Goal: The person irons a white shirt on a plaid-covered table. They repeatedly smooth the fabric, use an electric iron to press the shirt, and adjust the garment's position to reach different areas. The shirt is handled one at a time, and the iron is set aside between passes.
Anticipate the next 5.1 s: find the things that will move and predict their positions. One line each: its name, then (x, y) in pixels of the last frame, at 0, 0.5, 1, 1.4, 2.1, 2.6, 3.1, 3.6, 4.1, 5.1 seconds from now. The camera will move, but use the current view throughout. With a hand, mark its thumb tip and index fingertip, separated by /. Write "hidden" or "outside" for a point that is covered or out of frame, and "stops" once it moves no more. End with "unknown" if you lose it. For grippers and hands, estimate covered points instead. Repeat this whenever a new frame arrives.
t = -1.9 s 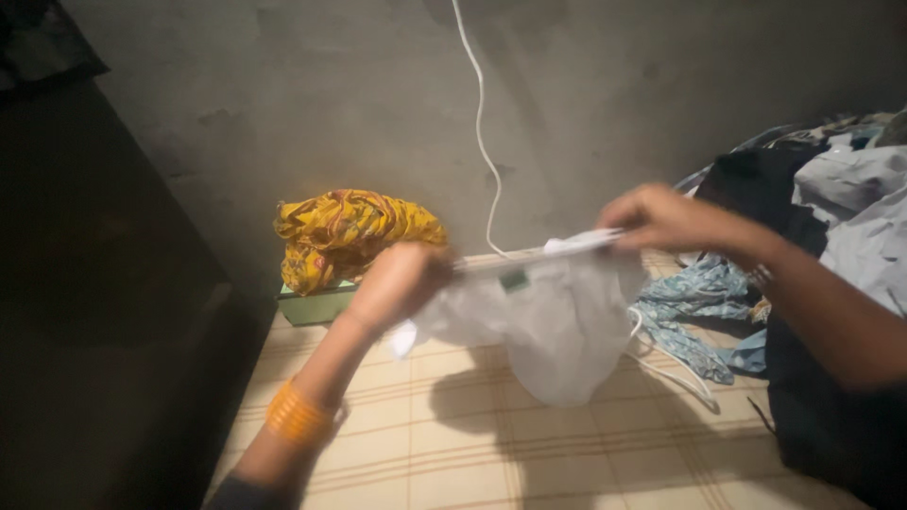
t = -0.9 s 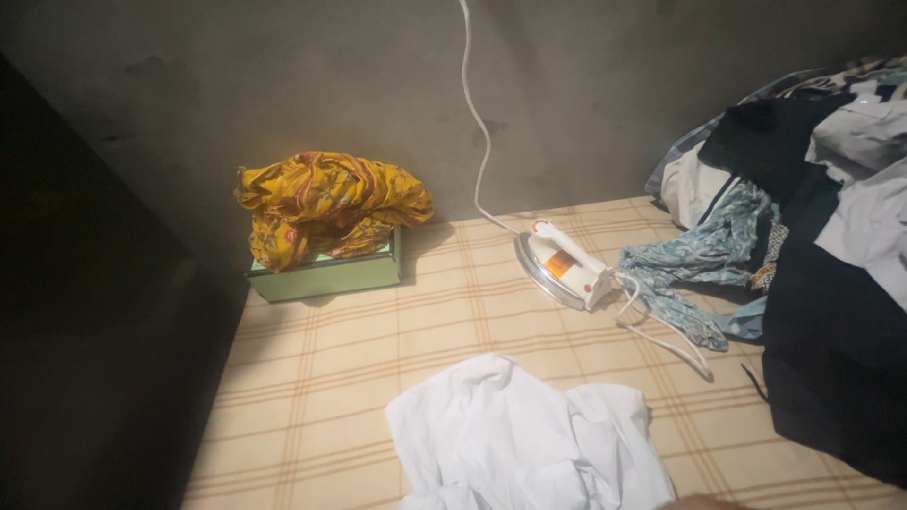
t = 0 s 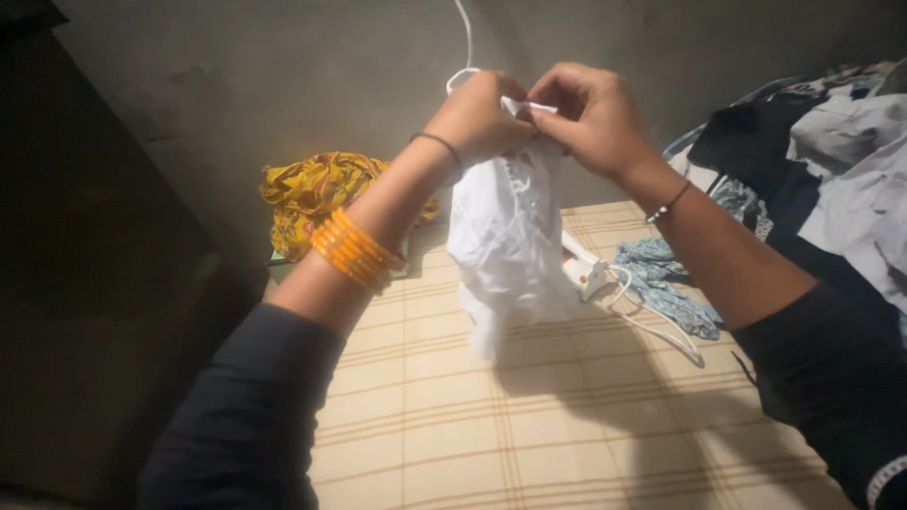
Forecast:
white collared shirt: (506, 227) (511, 254) (529, 250) (514, 381) (502, 383) (507, 381) (513, 343) (476, 234) (466, 225) (492, 380)
left hand: (538, 131)/(528, 107) (553, 99)/(528, 88) (443, 166)/(437, 169) (393, 302)/(395, 312) (411, 436)/(385, 407) (431, 434)/(414, 439) (371, 317)/(373, 320) (327, 127)/(332, 107) (306, 258)/(323, 246) (390, 408)/(371, 406)
right hand: (536, 116)/(534, 107) (544, 209)/(567, 180) (622, 267)/(619, 255) (583, 294)/(580, 273) (604, 391)/(590, 393) (601, 387)/(607, 385) (659, 268)/(668, 257) (626, 105)/(634, 93) (620, 255)/(623, 242) (616, 403)/(620, 402)

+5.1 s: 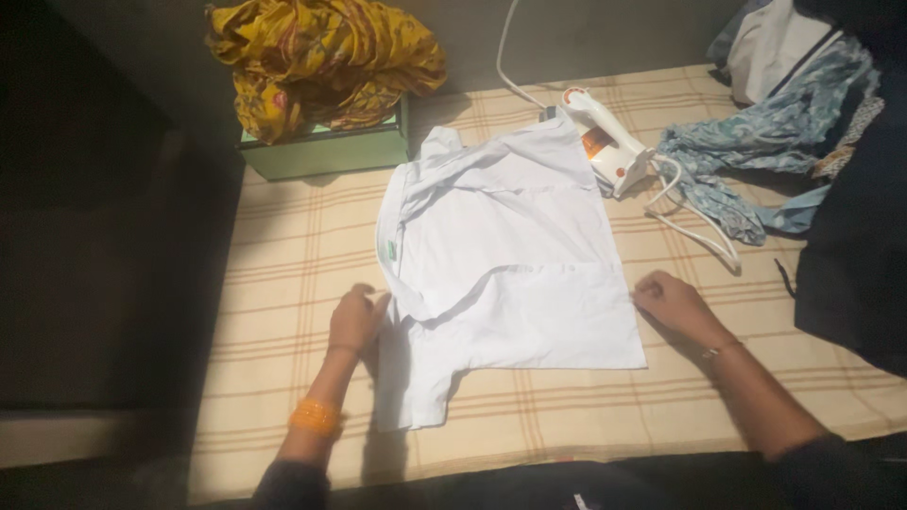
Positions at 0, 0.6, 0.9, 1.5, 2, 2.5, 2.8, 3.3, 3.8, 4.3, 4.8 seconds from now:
white electric iron: (602, 143) (602, 143) (602, 143) (602, 143) (602, 143) (602, 143) (602, 143) (605, 162) (717, 186) (726, 187) (726, 187)
left hand: (389, 297)/(369, 293) (381, 265)/(366, 263) (373, 268)/(368, 264) (412, 341)/(399, 355) (424, 359)/(417, 364) (451, 320)/(444, 289) (456, 309)/(445, 280) (455, 304)/(446, 273) (452, 316)/(446, 286) (415, 379)/(385, 371) (402, 382)/(393, 400)
right hand: (633, 299)/(637, 297) (618, 271)/(630, 273) (628, 265)/(647, 261) (633, 315)/(650, 320) (624, 319)/(639, 303) (614, 287)/(626, 255) (613, 161)/(626, 142) (608, 141)/(606, 115) (720, 173)/(734, 142) (622, 353)/(654, 336) (642, 338)/(652, 332)

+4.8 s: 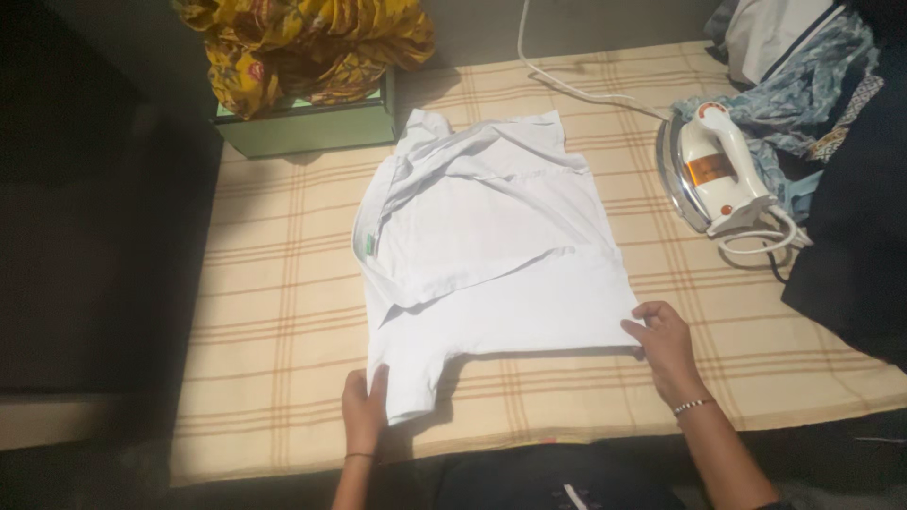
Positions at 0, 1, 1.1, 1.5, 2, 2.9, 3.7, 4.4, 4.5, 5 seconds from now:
white collared shirt: (485, 255) (498, 273) (498, 275) (499, 260) (495, 278) (508, 278) (495, 270) (489, 276) stops
left hand: (382, 370)/(374, 389) (393, 196)/(368, 170) (400, 194)/(378, 166) (394, 186)/(398, 178) (407, 270)/(416, 261) (409, 188)/(402, 167) (446, 297)/(452, 279) (475, 317)/(477, 300) (469, 313)/(464, 285) (459, 319)/(453, 280)
right hand: (623, 323)/(633, 317) (559, 144)/(578, 127) (543, 143)/(568, 114) (575, 113)/(576, 101) (623, 238)/(613, 238) (609, 179)/(618, 158) (588, 288)/(589, 268) (604, 268)/(620, 265) (609, 269)/(624, 270) (614, 271)/(645, 251)

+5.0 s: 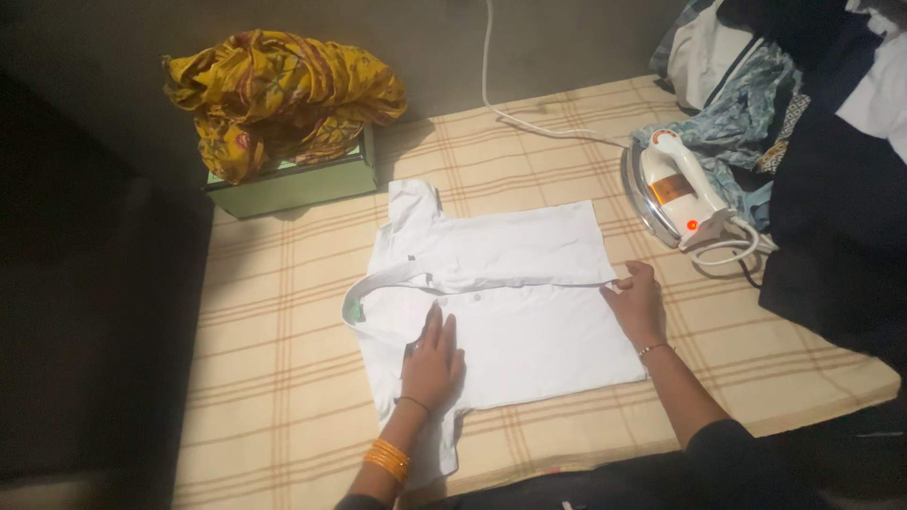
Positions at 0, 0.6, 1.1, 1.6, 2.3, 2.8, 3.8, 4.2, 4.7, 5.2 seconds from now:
left hand: (459, 353)/(449, 315) (403, 272)/(416, 253) (400, 298)/(400, 284) (479, 308)/(474, 303) (476, 301)/(474, 302) (474, 303)/(472, 306) (477, 302)/(475, 304) (475, 302)/(477, 304) (476, 303)/(475, 304) (471, 301)/(474, 287)
right hand: (602, 290)/(629, 268) (602, 293)/(593, 278) (588, 291)/(577, 270) (485, 290)/(485, 282) (486, 289)/(490, 292) (482, 291)/(482, 287) (483, 297)/(485, 299) (481, 299)/(480, 300) (479, 308)/(482, 298) (484, 300)/(482, 297)

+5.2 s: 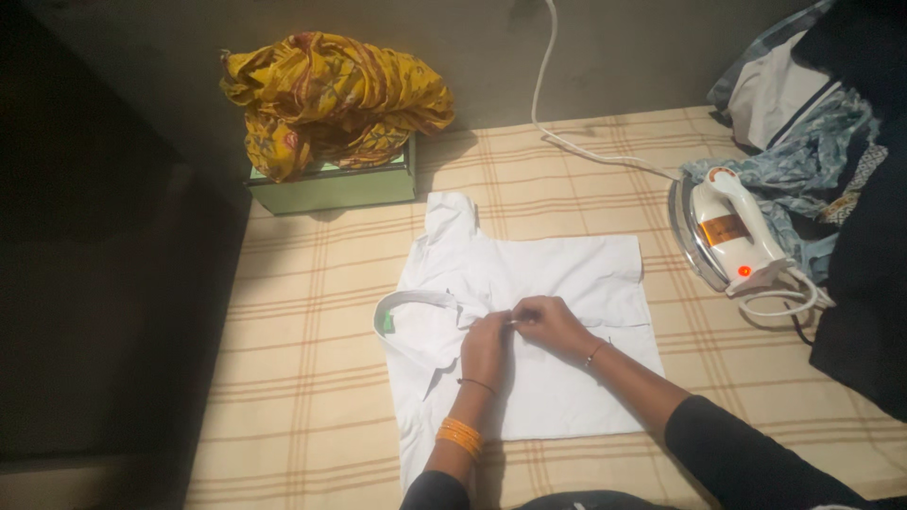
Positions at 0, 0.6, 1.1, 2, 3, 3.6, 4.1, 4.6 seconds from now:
left hand: (503, 325)/(508, 311) (507, 325)/(506, 323) (510, 328)/(510, 322) (510, 328)/(509, 323) (523, 354)/(526, 332) (545, 364)/(542, 359) (546, 331)/(542, 323) (553, 320)/(548, 323)
right hand: (516, 324)/(514, 321) (518, 323)/(524, 323) (515, 324)/(521, 322) (520, 330)/(521, 323) (598, 333)/(595, 316) (573, 350)/(574, 334) (560, 322)/(560, 318) (559, 319)/(563, 317)

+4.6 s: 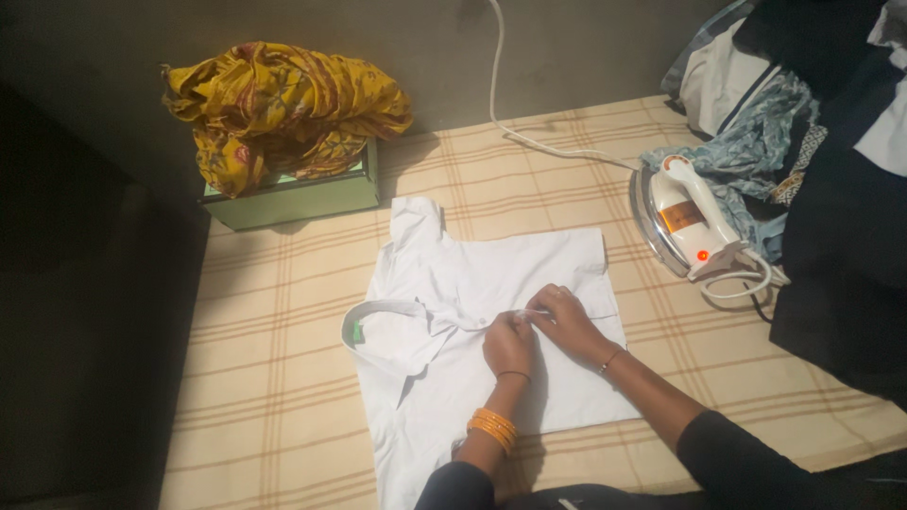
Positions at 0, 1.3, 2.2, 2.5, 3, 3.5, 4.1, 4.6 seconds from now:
left hand: (523, 316)/(519, 319) (525, 320)/(520, 323) (520, 320)/(519, 321) (520, 320)/(517, 320) (520, 320)/(521, 323) (513, 334)/(519, 320) (517, 323)/(521, 320) (518, 323)/(518, 321)

